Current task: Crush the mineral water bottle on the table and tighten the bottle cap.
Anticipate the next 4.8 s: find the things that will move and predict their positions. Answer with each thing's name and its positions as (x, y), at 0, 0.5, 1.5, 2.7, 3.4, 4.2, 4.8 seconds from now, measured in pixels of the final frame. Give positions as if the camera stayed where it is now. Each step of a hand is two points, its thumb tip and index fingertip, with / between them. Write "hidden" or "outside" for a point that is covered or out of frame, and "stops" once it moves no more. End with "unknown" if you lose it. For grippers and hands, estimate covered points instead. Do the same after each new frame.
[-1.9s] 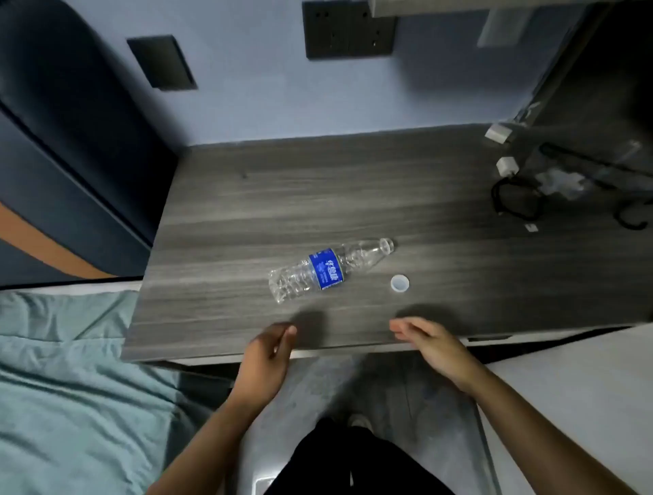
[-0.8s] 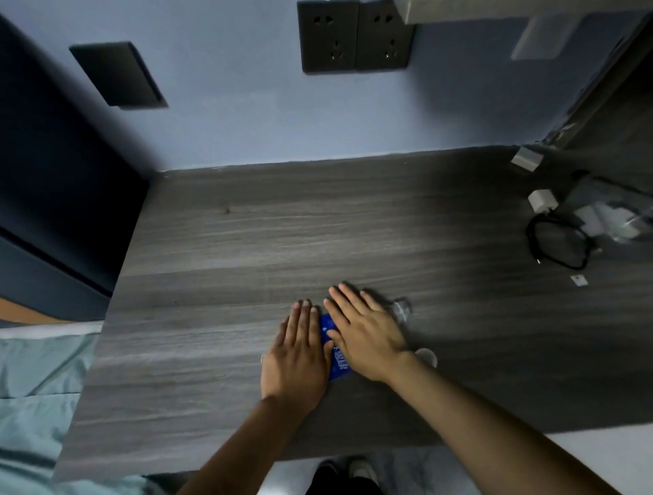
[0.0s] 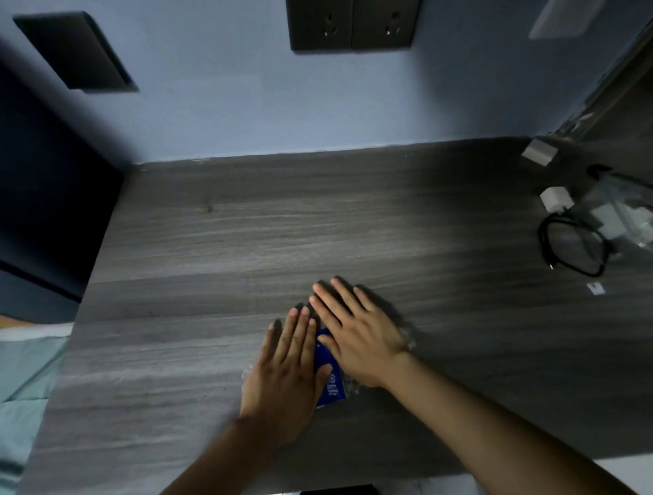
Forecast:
clear plastic water bottle with blue label: (330, 371) (331, 373) (326, 400) (309, 425) (311, 420) stops
white bottle cap: hidden hidden (428, 376) (405, 384) (401, 372) (400, 373) (400, 378)
left hand: (331, 362)/(317, 314) (342, 346)/(332, 315) (347, 370)/(344, 366) (336, 394)/(339, 392) (335, 388)/(337, 384) (330, 386)/(330, 379) (331, 386)/(326, 361)
right hand: (316, 332)/(313, 290) (335, 327)/(319, 282) (406, 384)/(413, 354) (397, 401)/(391, 361) (398, 370)/(389, 368) (395, 382)/(389, 363) (395, 372)/(395, 386)

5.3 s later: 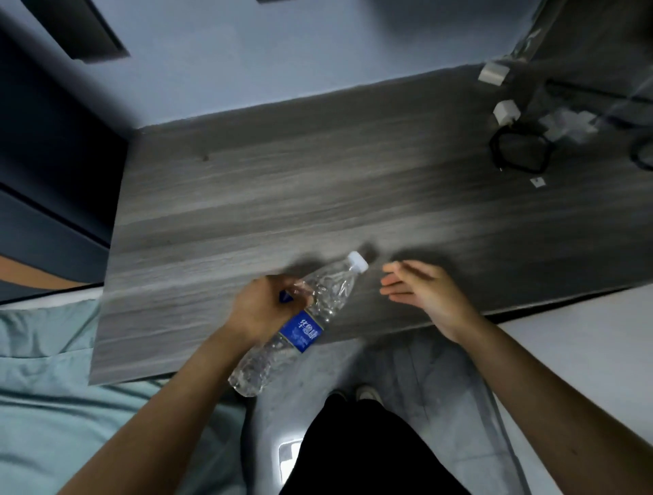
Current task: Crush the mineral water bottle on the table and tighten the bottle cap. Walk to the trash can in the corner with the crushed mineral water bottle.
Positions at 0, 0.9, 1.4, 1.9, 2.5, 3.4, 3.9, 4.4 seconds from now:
clear plastic water bottle with blue label: (300, 327) (273, 418) (312, 461) outside outside outside hidden hidden
white bottle cap: (357, 261) (325, 394) (380, 461) outside outside outside hidden hidden
left hand: (308, 297)/(311, 293) (275, 404)/(280, 390) (336, 451)/(331, 438) outside outside outside unknown
right hand: (391, 265)/(378, 270) outside outside outside outside outside outside unknown

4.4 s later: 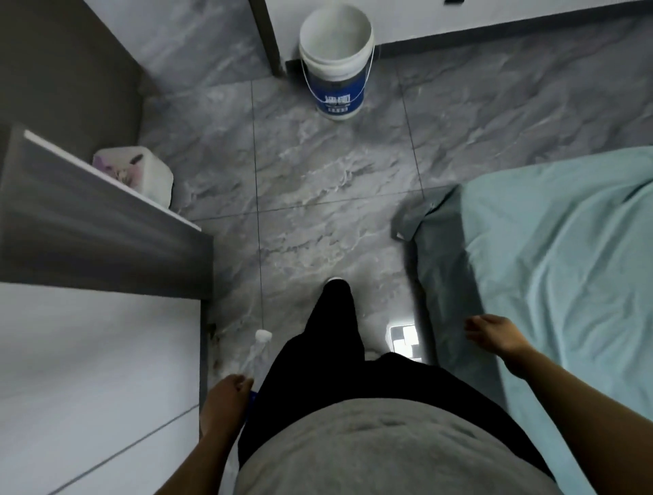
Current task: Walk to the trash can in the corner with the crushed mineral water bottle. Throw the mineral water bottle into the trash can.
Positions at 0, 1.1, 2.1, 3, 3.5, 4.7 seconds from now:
clear plastic water bottle with blue label: (250, 386) (275, 121) outside (335, 59) (340, 95) (335, 42)
white bottle cap: (263, 336) (284, 95) outside (345, 37) hidden hidden
left hand: (249, 381)/(252, 395) (271, 109)/(268, 121) outside (332, 48)/(331, 53) (338, 85)/(338, 90) (328, 44)/(330, 54)
right hand: (474, 319)/(466, 324) (450, 65)/(442, 78) outside (369, 23)/(369, 28) stops

